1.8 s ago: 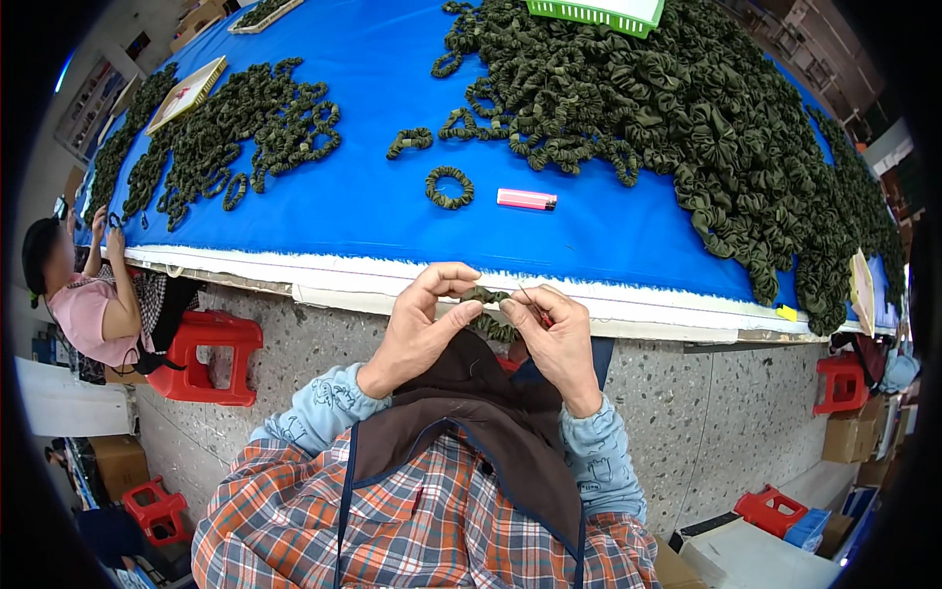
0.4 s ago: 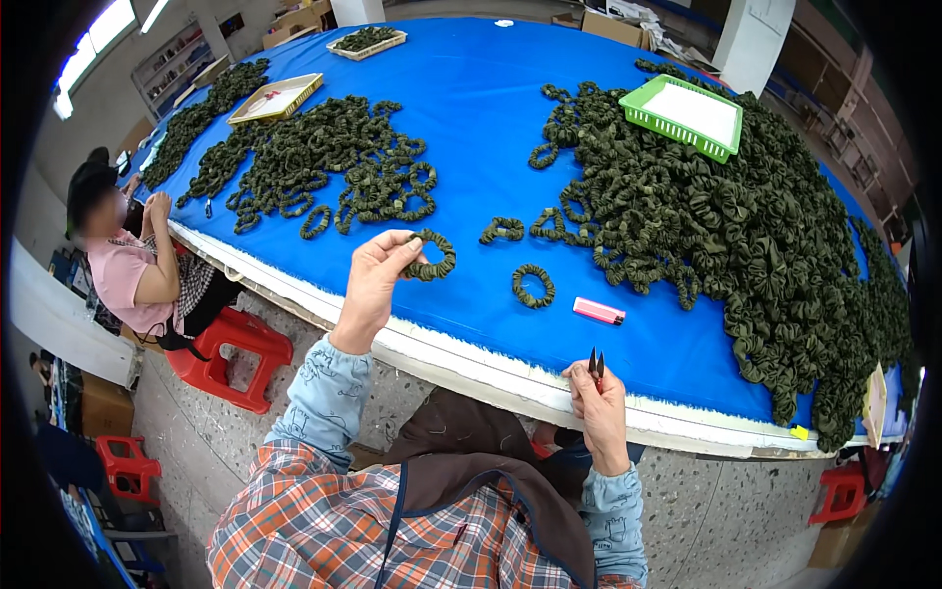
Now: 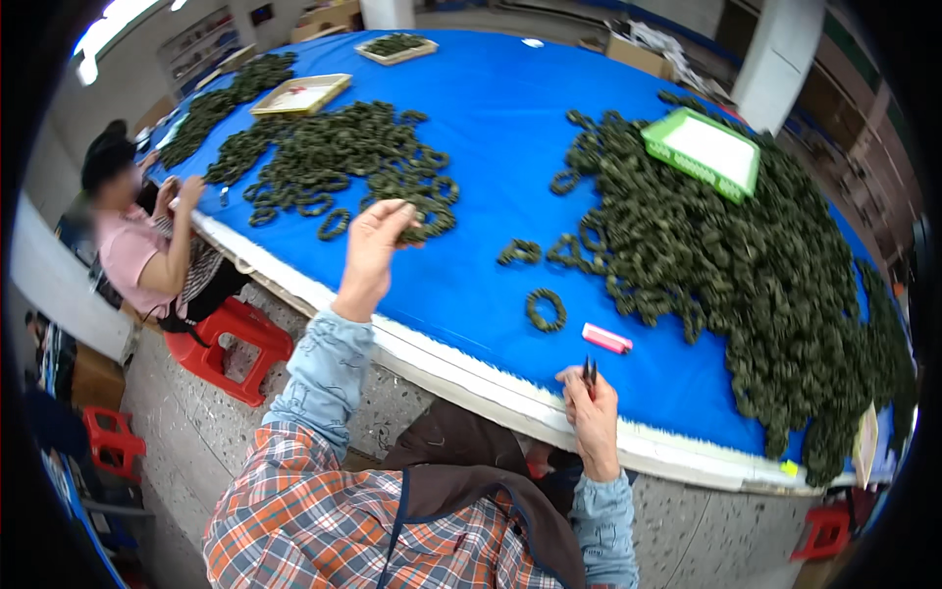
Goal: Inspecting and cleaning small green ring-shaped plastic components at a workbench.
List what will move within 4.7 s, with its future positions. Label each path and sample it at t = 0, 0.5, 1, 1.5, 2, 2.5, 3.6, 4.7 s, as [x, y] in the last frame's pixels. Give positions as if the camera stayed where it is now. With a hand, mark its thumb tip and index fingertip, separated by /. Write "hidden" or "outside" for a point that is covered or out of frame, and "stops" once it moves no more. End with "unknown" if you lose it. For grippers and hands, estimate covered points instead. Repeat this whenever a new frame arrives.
dark green scrunchie: [422, 221] [421, 349] [380, 225] hidden hidden hidden hidden hidden
dark green scrunchie: [520, 253] [520, 253] [554, 247] [534, 242] [453, 364] [485, 365] [541, 402] [555, 424]
red-handled thread snips: [590, 377] [465, 345] [476, 362] [488, 379] [500, 396] [541, 362] [553, 420] [581, 433]
left hand: [421, 216]/[424, 211] [409, 350]/[409, 341] [398, 240]/[373, 214] [433, 326]/[431, 308] [448, 363]/[456, 337] [470, 374]/[480, 342] [523, 406]/[528, 360] [535, 418]/[549, 374]
right hand: [572, 379]/[564, 380] [450, 341]/[446, 325] [532, 256]/[542, 245] [519, 253]/[526, 244] [489, 395]/[484, 363] [514, 367]/[513, 344] [545, 424]/[549, 404] [566, 433]/[575, 414]

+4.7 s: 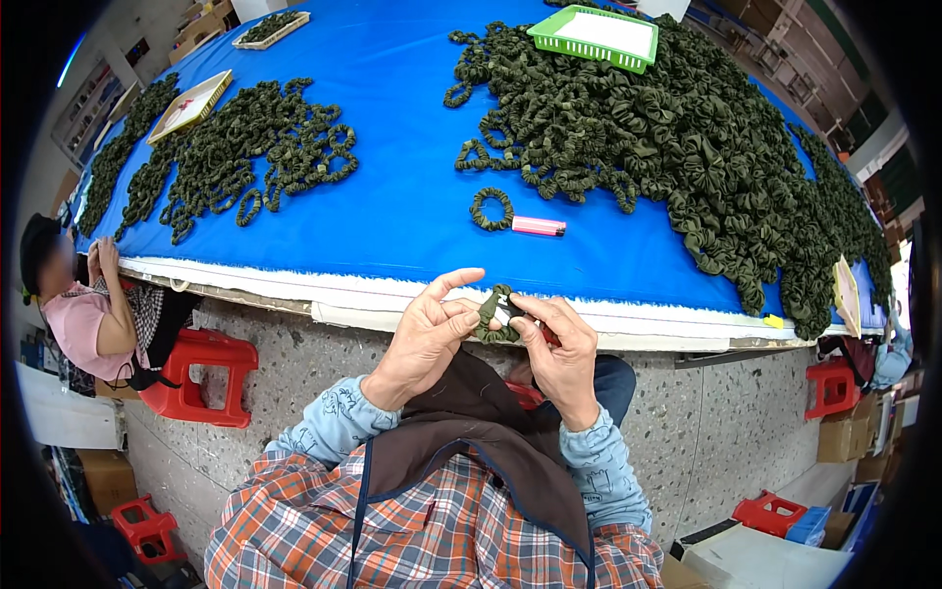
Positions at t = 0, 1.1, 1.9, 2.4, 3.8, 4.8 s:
dark green scrunchie: [496, 315] [500, 318] [525, 322] [507, 322] [518, 340] [520, 355]
red-handled thread snips: [530, 318] [533, 321] [574, 322] [539, 361] [541, 342] [554, 335]
left hand: [477, 318]/[476, 270] [482, 321]/[483, 273] [440, 293]/[444, 290] [487, 329]/[495, 335] [500, 355]/[499, 356] [499, 342]/[504, 347]
right hand: [515, 324]/[515, 300] [516, 326]/[516, 302] [531, 329]/[534, 306] [519, 361]/[517, 326] [543, 342]/[545, 325] [541, 335]/[531, 333]

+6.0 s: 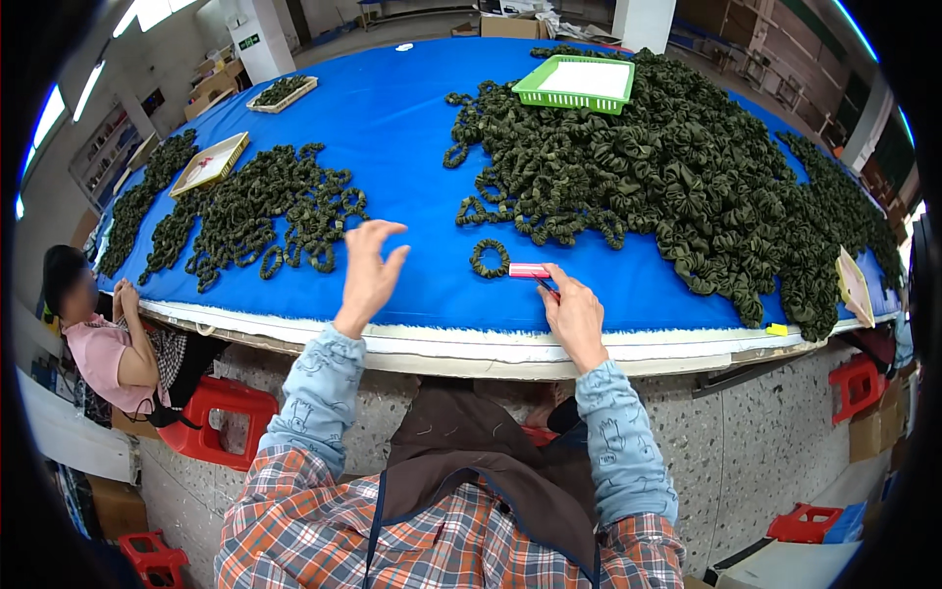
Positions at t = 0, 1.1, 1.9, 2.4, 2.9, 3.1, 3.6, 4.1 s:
dark green scrunchie: [490, 259] [515, 355] [525, 352] [527, 351] [531, 353] [532, 354] [538, 362] [540, 356]
red-handled thread snips: [549, 287] [535, 329] [560, 349] [557, 353] stops
left hand: [403, 247]/[393, 233] [505, 344]/[509, 338] [504, 342]/[511, 333] unknown
right hand: [543, 288]/[547, 275] [520, 338]/[512, 339] [544, 347]/[548, 331] [537, 356]/[541, 333] [537, 357]/[543, 333] [538, 358]/[543, 334] [540, 359]/[546, 336] [547, 361]/[557, 336]

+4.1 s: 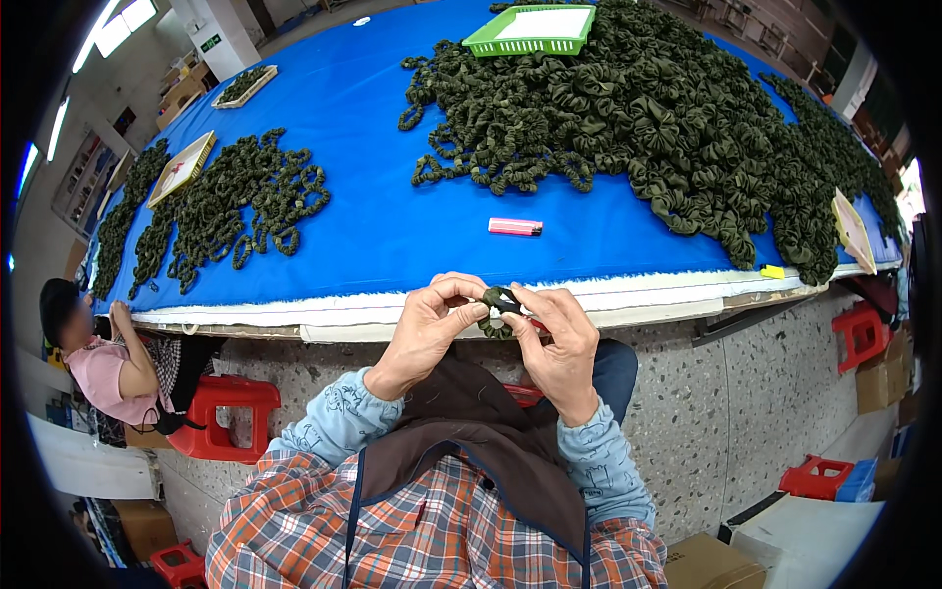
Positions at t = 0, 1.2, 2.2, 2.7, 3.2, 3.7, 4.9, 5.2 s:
dark green scrunchie: [497, 312] [501, 314] [504, 326] [490, 323] [493, 329] [499, 331] [482, 329] [479, 323]
red-handled thread snips: [527, 314] [533, 318] [532, 306] [499, 387] [473, 392] [542, 319] [553, 302] [518, 310]
left hand: [484, 308]/[486, 301] [491, 311]/[490, 303] [488, 321]/[490, 313] [479, 310]/[477, 300] [478, 327]/[474, 302] [482, 333]/[481, 294] [480, 325]/[484, 314] [473, 318]/[478, 303]
right hand: [512, 318]/[517, 289] [516, 320]/[517, 295] [507, 314]/[508, 300] [491, 366]/[491, 363] [484, 365]/[477, 363] [511, 320]/[514, 318] [512, 301]/[514, 292] [504, 317]/[507, 293]

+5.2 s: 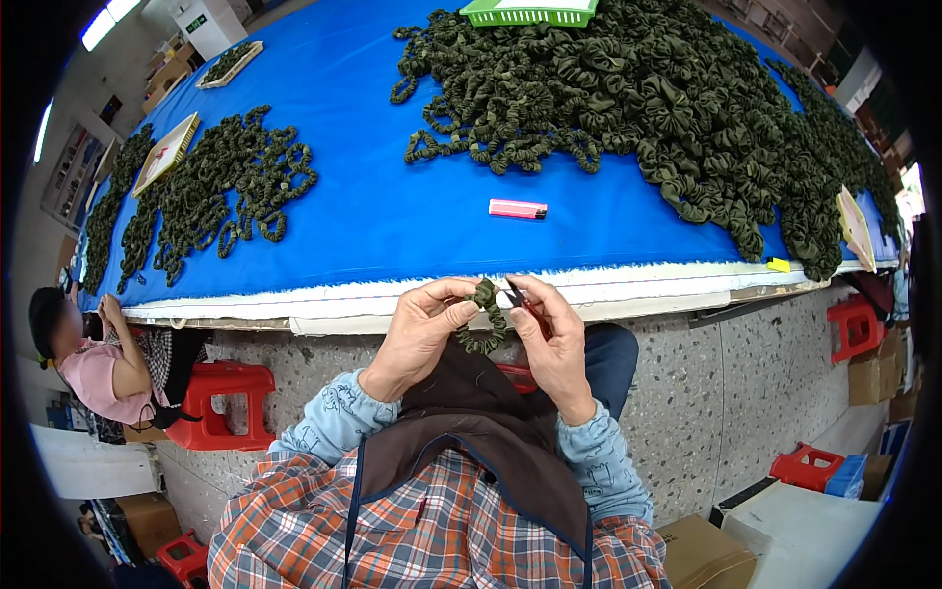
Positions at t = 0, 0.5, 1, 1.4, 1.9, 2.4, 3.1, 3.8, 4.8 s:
dark green scrunchie: [481, 317] [485, 319] [484, 314] [484, 314] [497, 309] [421, 261] hidden hidden hidden
dark green scrunchie: [421, 146] [421, 146] [421, 146] [421, 146] [421, 146] [421, 146] [425, 168] [494, 284] [497, 277]
red-handled thread snips: [524, 303] [525, 319] [527, 318] [548, 291] [540, 285] [536, 281] [567, 264] [544, 285] [523, 306]
left hand: [475, 311]/[480, 295] [474, 313]/[479, 292] [480, 310]/[483, 295] [478, 308]/[482, 291] [475, 302]/[482, 292] [401, 251]/[412, 253] [425, 177]/[418, 177] [476, 310]/[482, 284] [486, 305]/[489, 278]
right hand: [509, 311]/[512, 285] [497, 317]/[499, 286] [504, 316]/[503, 289] [525, 297]/[524, 274] [519, 287]/[507, 292] [520, 280]/[507, 284] [545, 267]/[543, 259] [515, 290]/[521, 271] [511, 311]/[516, 290]

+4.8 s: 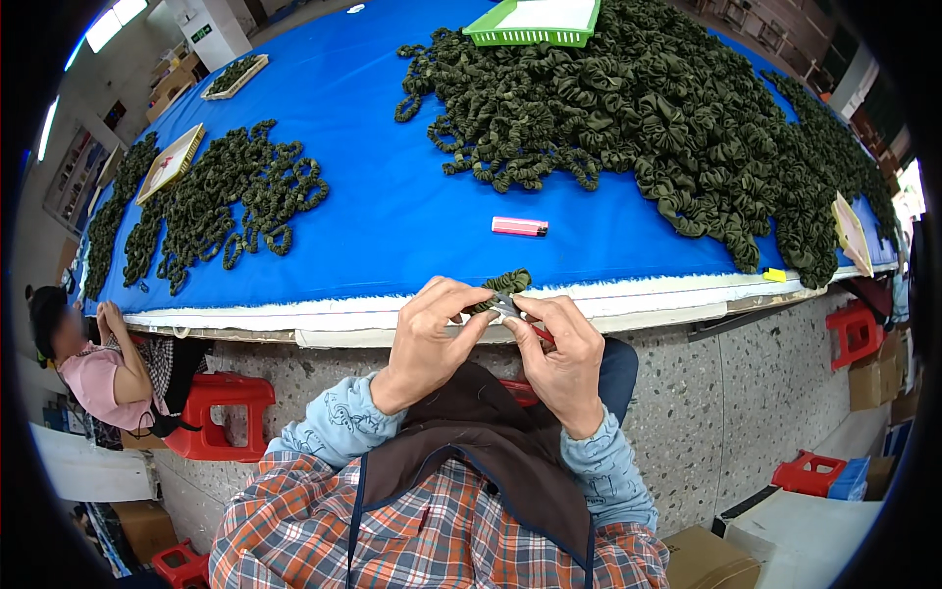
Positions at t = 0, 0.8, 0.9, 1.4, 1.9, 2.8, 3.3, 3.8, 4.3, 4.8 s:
dark green scrunchie: [500, 292] [481, 279] [482, 281] [488, 292] [502, 315] [519, 301] [522, 298] [516, 297] stops
red-handled thread snips: [525, 320] [522, 320] [522, 319] [518, 307] [590, 337] [536, 293] [554, 291] [557, 295] [566, 304] [538, 332]
left hand: [489, 319]/[492, 292] [479, 315]/[481, 316] [480, 316]/[482, 318] [482, 335]/[484, 335] [480, 325]/[480, 325] [521, 297]/[524, 289] [515, 280]/[518, 285] [498, 270]/[503, 273] [425, 403]/[430, 395] [497, 322]/[500, 306]
right hand: [513, 325]/[518, 304] [511, 323]/[514, 308] [512, 322]/[515, 310] [498, 324]/[494, 314] [559, 344]/[557, 348] [523, 294]/[524, 290] [551, 295]/[550, 282] [547, 300]/[544, 286] [552, 304]/[555, 283] [526, 331]/[529, 315]

